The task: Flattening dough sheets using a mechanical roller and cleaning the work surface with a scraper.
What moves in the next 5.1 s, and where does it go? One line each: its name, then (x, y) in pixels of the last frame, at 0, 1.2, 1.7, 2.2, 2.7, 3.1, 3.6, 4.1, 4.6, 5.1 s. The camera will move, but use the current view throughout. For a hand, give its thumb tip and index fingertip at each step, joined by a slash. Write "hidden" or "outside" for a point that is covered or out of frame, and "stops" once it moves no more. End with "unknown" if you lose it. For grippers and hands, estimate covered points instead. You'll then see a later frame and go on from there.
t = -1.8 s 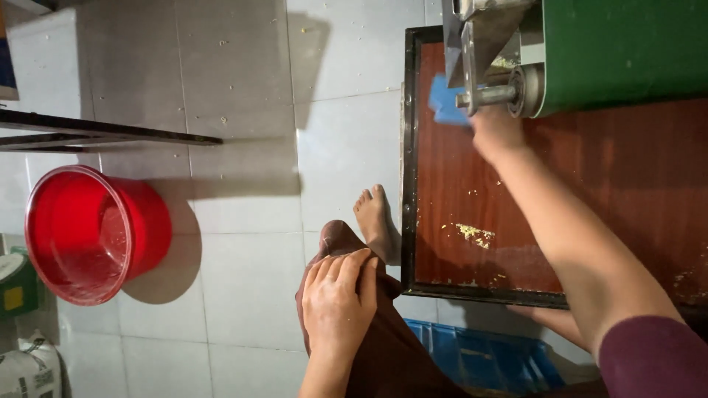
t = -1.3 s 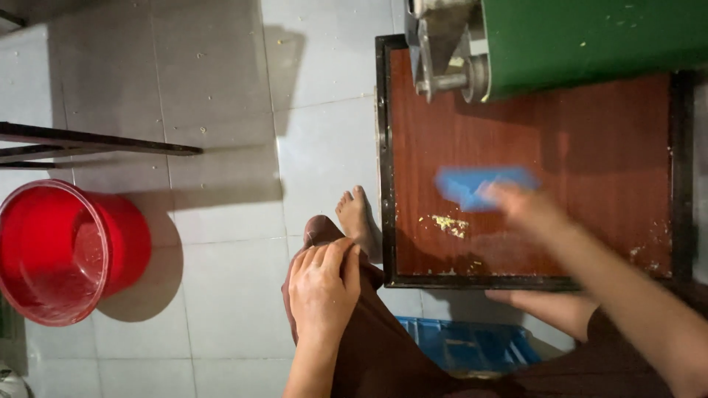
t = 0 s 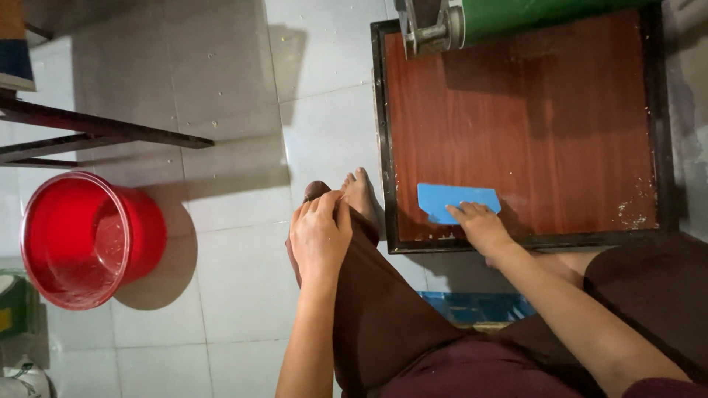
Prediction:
blue plastic scraper: (457, 202) (471, 190) (463, 188) (473, 197) (540, 179) (635, 180) (658, 159) (653, 153) (643, 162) (599, 161)
clump of yellow dough crumbs: hidden (438, 191) (443, 192) (456, 202) (516, 183) (597, 181) (618, 162) (613, 159) (604, 166) (569, 160)
left hand: (342, 201)/(339, 197) (459, 211)/(430, 176) (465, 214)/(438, 177) (446, 197)/(441, 192) (443, 173)/(419, 190) (448, 137)/(448, 130) (451, 72)/(467, 69) (442, 92)/(448, 84) (444, 208)/(444, 207) (461, 163)/(473, 151)
right hand: (469, 224)/(446, 209) (476, 200)/(488, 196) (464, 198)/(476, 191) (481, 208)/(485, 192) (559, 193)/(550, 170) (651, 200)/(647, 171) (671, 178)/(668, 150) (665, 177)/(662, 149) (651, 186)/(658, 159) (607, 171)/(619, 163)

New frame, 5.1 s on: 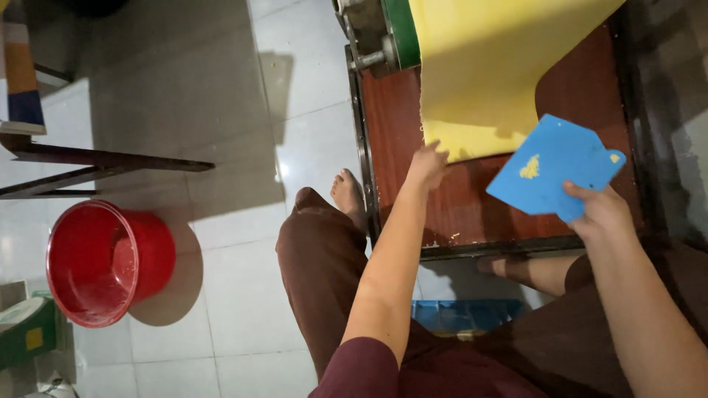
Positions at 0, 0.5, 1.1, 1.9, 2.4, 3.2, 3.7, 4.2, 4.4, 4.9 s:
blue plastic scraper: (555, 168) (503, 151) (415, 230) stops
long yellow dough sheet: (492, 72) (492, 72) (492, 72) (483, 40) (483, 56) (488, 55) (489, 62) (492, 71) (488, 69) (487, 50)
left hand: (435, 174)/(447, 162) (399, 141)/(391, 131) (385, 136)/(373, 120) (430, 99)/(417, 82) (432, 80)/(432, 78) (443, 75)/(415, 90) (442, 100)/(413, 114) (426, 107)/(416, 103) (430, 95)/(421, 90) (429, 78)/(428, 72)
right hand: (564, 178)/(580, 168) (503, 155)/(518, 153) (463, 195)/(483, 189) (571, 66)/(607, 55) (587, 42)/(615, 29) (599, 38)/(609, 32) (557, 80)/(561, 70) (536, 97)/(549, 90) (535, 80)/(547, 60) (565, 50)/(582, 18)

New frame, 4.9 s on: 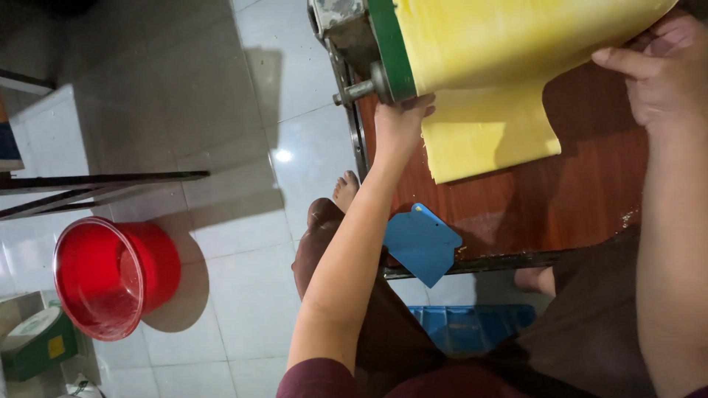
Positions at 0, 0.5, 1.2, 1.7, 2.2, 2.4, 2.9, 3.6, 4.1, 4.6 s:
long yellow dough sheet: (500, 75) (500, 64) (502, 67) (503, 83) (498, 89) (491, 86) (492, 84) (503, 83) (501, 88) (498, 90)
left hand: (430, 95)/(429, 85) (416, 102)/(420, 84) (432, 116)/(418, 105) (443, 110)/(405, 127) (438, 121)/(421, 112) (438, 108)/(425, 88) (445, 97)/(434, 93) (456, 98)/(447, 88) (452, 117)/(437, 137) (438, 132)/(394, 103)
right hand: (592, 55)/(615, 17) (586, 55)/(610, 22) (586, 59)/(601, 24) (585, 58)/(591, 43) (556, 93)/(565, 75) (572, 90)/(579, 64) (569, 58)/(590, 34) (593, 50)/(607, 36) (573, 77)/(580, 54) (546, 105)/(555, 90)

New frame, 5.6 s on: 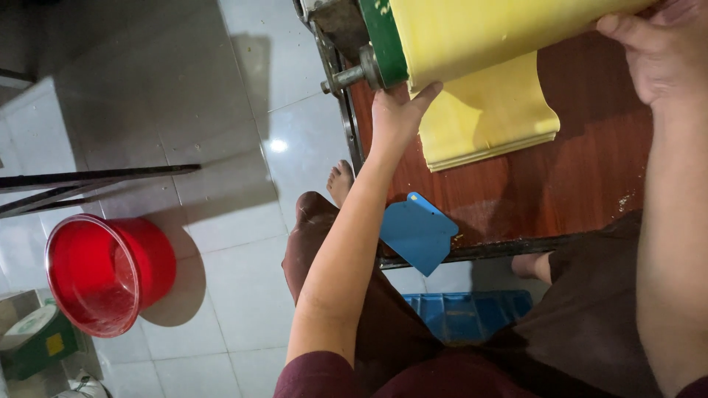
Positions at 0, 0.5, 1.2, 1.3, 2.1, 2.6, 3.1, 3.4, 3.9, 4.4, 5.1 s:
long yellow dough sheet: (492, 69) (501, 69) (501, 76) (501, 76) (489, 76) (494, 70) (503, 70) (508, 71) (504, 77) (488, 73) (497, 70)
left hand: (438, 85)/(425, 83) (446, 87)/(446, 82) (449, 102)/(434, 107) (450, 108)/(407, 125) (427, 115)/(393, 86) (448, 87)/(445, 73) (450, 86)/(447, 77) (451, 88)/(448, 81) (451, 101)/(431, 126) (428, 89)/(411, 79) (445, 82)/(442, 74)
right hand: (596, 22)/outside (618, 16)/outside (562, 81)/(573, 73) (558, 89)/(568, 77) (557, 71)/(584, 23) (608, 15)/outside (616, 18)/outside (620, 16)/outside (575, 64)/(583, 43) (565, 65)/(582, 25) (619, 14)/outside

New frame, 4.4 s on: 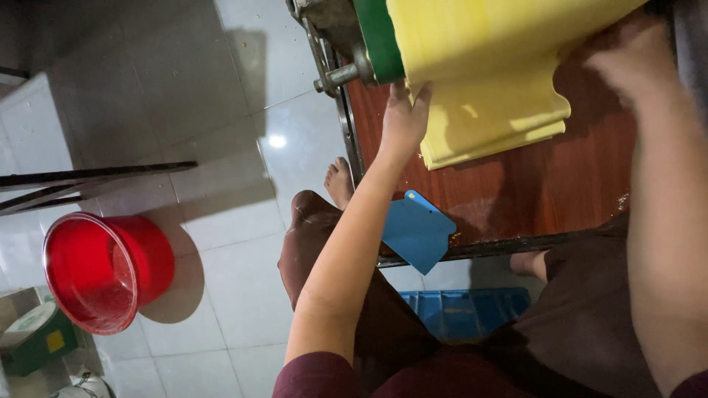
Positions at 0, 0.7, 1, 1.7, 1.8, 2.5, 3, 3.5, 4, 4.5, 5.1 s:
long yellow dough sheet: (489, 69) (498, 66) (503, 68) (504, 75) (504, 74) (489, 80) (487, 73) (497, 75) (503, 81) (493, 81) (482, 80)
left hand: (427, 86)/(410, 75) (444, 79)/(441, 70) (441, 81)/(419, 101) (443, 105)/(414, 127) (443, 108)/(412, 129) (427, 126)/(414, 100) (436, 91)/(428, 81) (442, 84)/(428, 87) (442, 108)/(440, 112) (434, 127)/(421, 136) (431, 108)/(413, 77)
right hand: (568, 61)/(586, 19) (624, 9)/outside (617, 17)/outside (576, 74)/(578, 65) (567, 82)/(575, 81) (544, 116)/(567, 84) (561, 56)/(582, 8) (614, 11)/(643, 9) (592, 69)/(594, 50) (561, 97)/(563, 91) (559, 73)/(577, 29)

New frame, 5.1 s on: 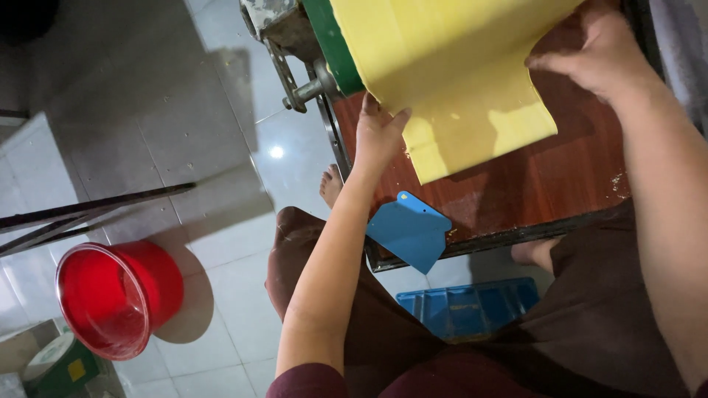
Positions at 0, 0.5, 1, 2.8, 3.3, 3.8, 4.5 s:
long yellow dough sheet: (454, 77) (456, 76) (463, 76) (452, 81) (451, 80) (462, 80) (478, 84)
left hand: (407, 110)/(387, 81) (406, 90)/(404, 83) (404, 97)/(406, 86) (415, 115)/(364, 87) (412, 88)/(412, 87) (406, 91)/(409, 83) (426, 117)/(429, 119)

